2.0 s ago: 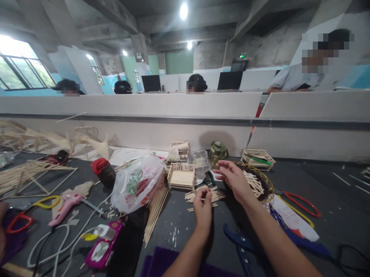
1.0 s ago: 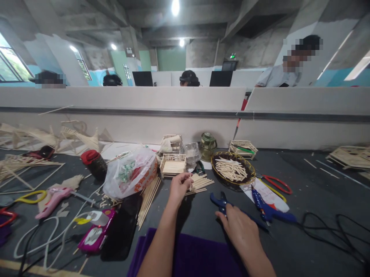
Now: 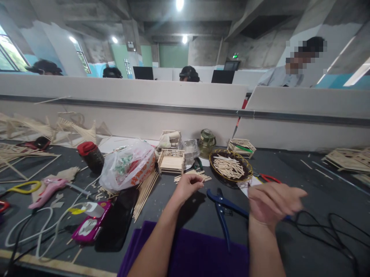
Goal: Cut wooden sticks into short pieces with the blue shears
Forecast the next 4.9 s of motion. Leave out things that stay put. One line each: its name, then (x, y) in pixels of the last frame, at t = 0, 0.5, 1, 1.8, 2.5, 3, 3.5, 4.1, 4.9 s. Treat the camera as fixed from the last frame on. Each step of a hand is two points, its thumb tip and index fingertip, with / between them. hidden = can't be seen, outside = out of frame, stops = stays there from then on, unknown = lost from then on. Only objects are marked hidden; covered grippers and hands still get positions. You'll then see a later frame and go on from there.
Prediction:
short wooden stick: (202, 182) (212, 188) (180, 204) stops
left hand: (206, 185)/(205, 183) (208, 186)/(206, 176) (186, 184)/(186, 179) (175, 173)/(173, 171) (171, 170)/(167, 169) (181, 169)/(185, 161) (246, 226)/(243, 189) (156, 191)/(155, 182) (155, 189)/(154, 191)
right hand: (285, 185)/(289, 196) (213, 177)/(213, 178) (217, 173)/(217, 169) (189, 200)/(183, 189) (192, 191)/(187, 187) (202, 199)/(196, 174) (215, 181)/(206, 167) (209, 180)/(205, 179) (218, 203)/(214, 204)

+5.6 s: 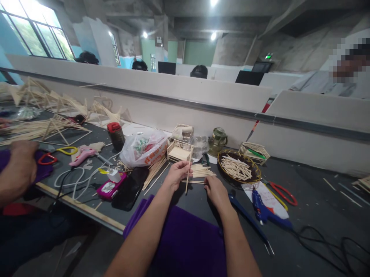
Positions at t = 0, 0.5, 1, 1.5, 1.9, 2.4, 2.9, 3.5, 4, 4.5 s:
short wooden stick: (197, 182) (198, 180) (196, 183) (200, 177) (206, 176) (208, 182) (209, 170) (200, 170) (204, 177) (205, 177)
long wooden stick: (188, 173) (186, 174) (184, 173) (186, 173) (193, 169) (198, 171) (195, 172) (198, 168) (209, 170) (210, 171)
left hand: (193, 165)/(192, 164) (190, 166)/(189, 164) (187, 165)/(186, 163) (188, 165)/(188, 163) (195, 168)/(197, 167) (197, 169)/(200, 167) (200, 171)/(196, 166) (201, 172)/(201, 171) (206, 183)/(209, 183) (208, 184)/(209, 183)
right hand: (207, 186)/(205, 184) (209, 182)/(207, 183) (206, 184)/(205, 181) (206, 181)/(204, 181) (216, 173)/(216, 175) (217, 172)/(219, 174) (216, 172)/(216, 172) (204, 176)/(202, 174) (206, 177)/(204, 174) (207, 177)/(205, 175)

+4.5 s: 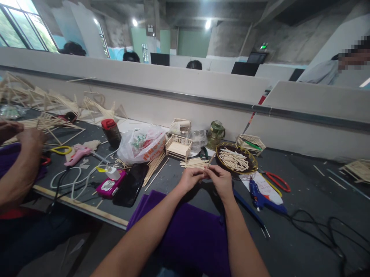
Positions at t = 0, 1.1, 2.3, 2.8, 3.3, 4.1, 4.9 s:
blue shears: (239, 199) (239, 199) (239, 199) (239, 199) (225, 194) (206, 172) (209, 175)
short wooden stick: (205, 170) (206, 170) (205, 169) (206, 168) (197, 165) (195, 166) hidden
long wooden stick: (209, 164) (210, 163) (207, 165) (209, 162) (202, 157) (203, 161) (199, 172)
left hand: (207, 177)/(208, 176) (208, 179)/(208, 181) (208, 175)/(209, 173) (209, 173)/(210, 175) (202, 167)/(203, 170) (196, 168)/(203, 165) (195, 175)/(202, 175)
right hand: (206, 170)/(204, 168) (208, 169)/(206, 169) (206, 169)/(204, 169) (209, 170)/(210, 165) (220, 196)/(232, 191) (207, 182)/(209, 165) (210, 185)/(210, 172)

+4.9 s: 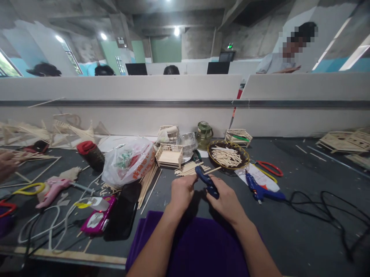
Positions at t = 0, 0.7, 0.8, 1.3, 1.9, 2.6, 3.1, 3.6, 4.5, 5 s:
blue shears: (206, 182) (204, 184) (204, 184) (202, 186) (205, 208) stops
short wooden stick: hidden hidden hidden hidden (183, 172) (186, 169) (194, 175) (192, 179) (190, 184) (203, 167)
long wooden stick: (196, 179) (196, 183) (195, 183) (193, 183) (185, 171) (187, 167) (194, 175) hidden hidden hidden
left hand: (192, 184)/(200, 182) (192, 188)/(196, 190) (193, 187)/(196, 191) (191, 186)/(193, 190) (187, 173)/(188, 173) (189, 172)/(190, 173) (191, 178)/(193, 180) (169, 177)/(169, 175) (167, 179)/(169, 179) (170, 164)/(168, 161)
right hand: (209, 191)/(206, 177) (204, 191)/(207, 190) (205, 191)/(206, 190) (205, 193)/(206, 190) (201, 193)/(207, 189) (218, 159)/(218, 161) (196, 169)/(196, 171) (205, 168)/(208, 166) (200, 180)/(200, 181) (205, 168)/(201, 165)

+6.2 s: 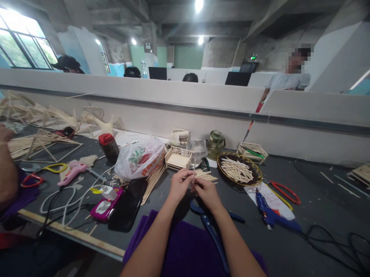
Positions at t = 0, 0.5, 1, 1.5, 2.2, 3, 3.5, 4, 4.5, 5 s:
blue shears: (206, 217) (206, 217) (206, 217) (206, 217) (206, 217) (206, 217) (209, 215) (232, 196) (206, 185) (206, 188)
short wooden stick: (194, 178) (193, 180) (193, 181) (193, 190) (195, 181) (194, 182) (196, 177) (191, 175) hidden hidden
long wooden stick: (194, 172) (193, 175) (194, 176) (192, 186) (197, 173) (195, 175) (199, 170) (194, 170) (200, 171) (194, 182)
left hand: (194, 177)/(197, 177) (195, 177)/(197, 177) (195, 177)/(196, 175) (191, 172)/(189, 171) (197, 181)/(198, 181) (198, 179)/(201, 180) (200, 179)/(201, 181) (197, 176)/(198, 178) (195, 182)/(200, 187) (192, 186)/(197, 191)
right hand: (195, 185)/(191, 187) (195, 187)/(191, 188) (194, 187)/(191, 188) (192, 187)/(191, 189) (193, 189)/(191, 189) (194, 189)/(193, 189) (213, 232)/(218, 208) (232, 210)/(229, 188) (216, 202)/(214, 183) (217, 205)/(213, 185)

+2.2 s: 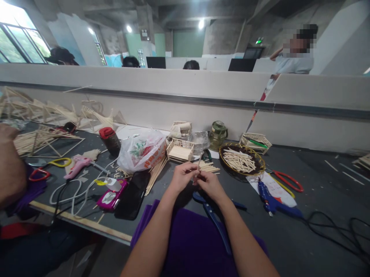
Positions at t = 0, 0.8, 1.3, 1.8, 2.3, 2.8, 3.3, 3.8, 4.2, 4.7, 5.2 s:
blue shears: (209, 208) (209, 208) (211, 205) (234, 186) (207, 175) (208, 179) (209, 182) (208, 183) (207, 187) (206, 194) (206, 194)
short wooden stick: (197, 172) (196, 172) (198, 168) (193, 166) hidden hidden hidden hidden (188, 164) (190, 173) (192, 170)
long wooden stick: (199, 164) (197, 166) (201, 161) (196, 161) (202, 162) (197, 173) (199, 177) (199, 177) (189, 161) (190, 171) (187, 168)
left hand: (199, 172)/(200, 172) (200, 170)/(203, 171) (202, 170)/(203, 171) (199, 167)/(200, 169) (197, 173)/(202, 177) (194, 176)/(200, 181) (197, 179)/(202, 185) (199, 179)/(201, 185) (189, 168)/(191, 169) (190, 163)/(192, 162) (184, 157)/(185, 156)
right hand: (195, 179)/(193, 180) (196, 180)/(195, 180) (215, 219)/(220, 197) (234, 198)/(232, 178) (219, 192)/(216, 173) (219, 194)/(215, 175) (212, 193)/(213, 187) (210, 192)/(212, 192) (207, 195)/(214, 183) (204, 183)/(201, 177) (199, 170)/(199, 172)

